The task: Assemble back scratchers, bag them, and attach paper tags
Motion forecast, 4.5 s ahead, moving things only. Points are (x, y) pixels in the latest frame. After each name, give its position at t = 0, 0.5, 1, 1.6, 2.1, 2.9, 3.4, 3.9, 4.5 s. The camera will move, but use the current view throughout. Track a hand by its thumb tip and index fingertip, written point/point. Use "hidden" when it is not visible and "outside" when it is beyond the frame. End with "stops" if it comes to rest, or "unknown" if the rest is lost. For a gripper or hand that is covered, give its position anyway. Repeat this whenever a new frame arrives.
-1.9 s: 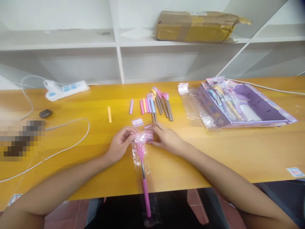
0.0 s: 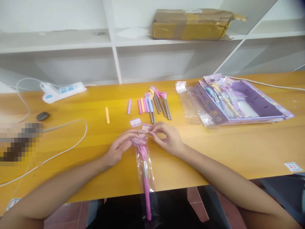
pink paper tag with white back: (144, 132) (144, 129) (144, 130) (143, 134) (141, 137) (141, 138) (144, 136) (144, 139) (143, 144)
left hand: (132, 141)/(141, 138) (128, 135)/(139, 130) (127, 134)/(139, 130) (127, 134)/(141, 128) (126, 134)/(141, 128) (126, 134)/(141, 131) (135, 140)/(144, 143) (134, 142)/(139, 146) (133, 141)/(142, 140)
right hand: (152, 133)/(152, 133) (151, 131)/(153, 131) (149, 131)/(151, 130) (151, 134)/(146, 131) (150, 138)/(142, 133) (153, 138)/(143, 134) (154, 138)/(144, 133) (154, 141)/(146, 141) (154, 143)/(144, 145)

